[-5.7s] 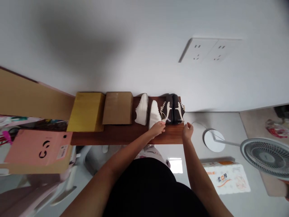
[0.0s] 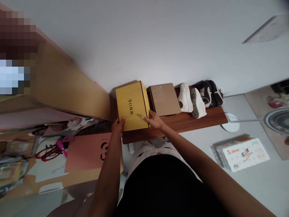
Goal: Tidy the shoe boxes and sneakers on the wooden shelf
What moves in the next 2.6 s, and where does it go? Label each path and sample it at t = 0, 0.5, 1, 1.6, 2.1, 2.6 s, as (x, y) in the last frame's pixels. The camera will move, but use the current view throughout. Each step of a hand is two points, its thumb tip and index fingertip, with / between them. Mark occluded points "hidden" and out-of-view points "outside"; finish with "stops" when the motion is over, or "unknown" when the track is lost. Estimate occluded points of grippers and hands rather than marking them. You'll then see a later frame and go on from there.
left hand: (125, 118)/(124, 116) (128, 117)/(125, 115) (129, 117)/(125, 115) (138, 111)/(133, 108) (153, 102)/(149, 104) (152, 105)/(154, 106)

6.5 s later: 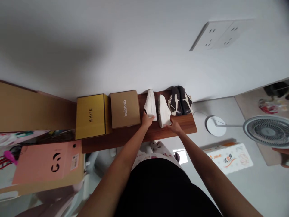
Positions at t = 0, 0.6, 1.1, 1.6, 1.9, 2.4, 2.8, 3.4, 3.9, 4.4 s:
white sneaker: (164, 111) (164, 109) (161, 104) (160, 103) (159, 103) (160, 106) stops
left hand: (155, 117)/(147, 113) (155, 117)/(153, 113) (154, 116)/(155, 114) (153, 115)/(153, 114) (152, 114)/(154, 114) (177, 117)/(173, 110) (178, 115)/(175, 112) unknown
right hand: (165, 125)/(168, 122) (163, 124)/(166, 122) (160, 121)/(161, 118) (159, 119)/(159, 118) (158, 119)/(158, 117) (187, 109)/(191, 107) (184, 111)/(189, 111) (183, 112)/(185, 111) (183, 111)/(184, 110) (160, 125)/(161, 124)

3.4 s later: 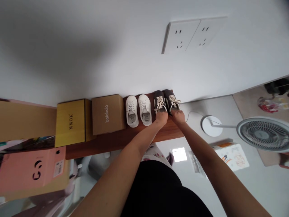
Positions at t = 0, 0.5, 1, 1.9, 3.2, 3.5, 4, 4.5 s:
yellow shoe box: (73, 122) (73, 122) (73, 122) (58, 126) (72, 123) stops
white sneaker: (145, 110) (145, 110) (145, 110) (145, 110) (145, 110) (145, 110) (146, 110) (147, 119)
right hand: (171, 116)/(172, 115) (170, 115)/(172, 114) (141, 133)/(143, 130) unknown

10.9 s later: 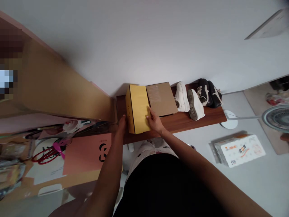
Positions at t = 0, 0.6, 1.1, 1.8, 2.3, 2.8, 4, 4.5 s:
yellow shoe box: (138, 109) (131, 108) stops
left hand: (125, 114)/(128, 116) (122, 115)/(123, 116) (123, 114)/(122, 115) (132, 111)/(126, 108) (154, 103)/(149, 103) (155, 103)/(152, 104) (162, 108)/(152, 103) (155, 106)/(151, 105)
right hand: (146, 116)/(148, 108) (140, 117)/(144, 109) (141, 115)/(141, 111) (157, 112)/(157, 107) (171, 101)/(173, 97) (168, 101)/(170, 99) (167, 108)/(163, 104) (172, 107)/(170, 101)

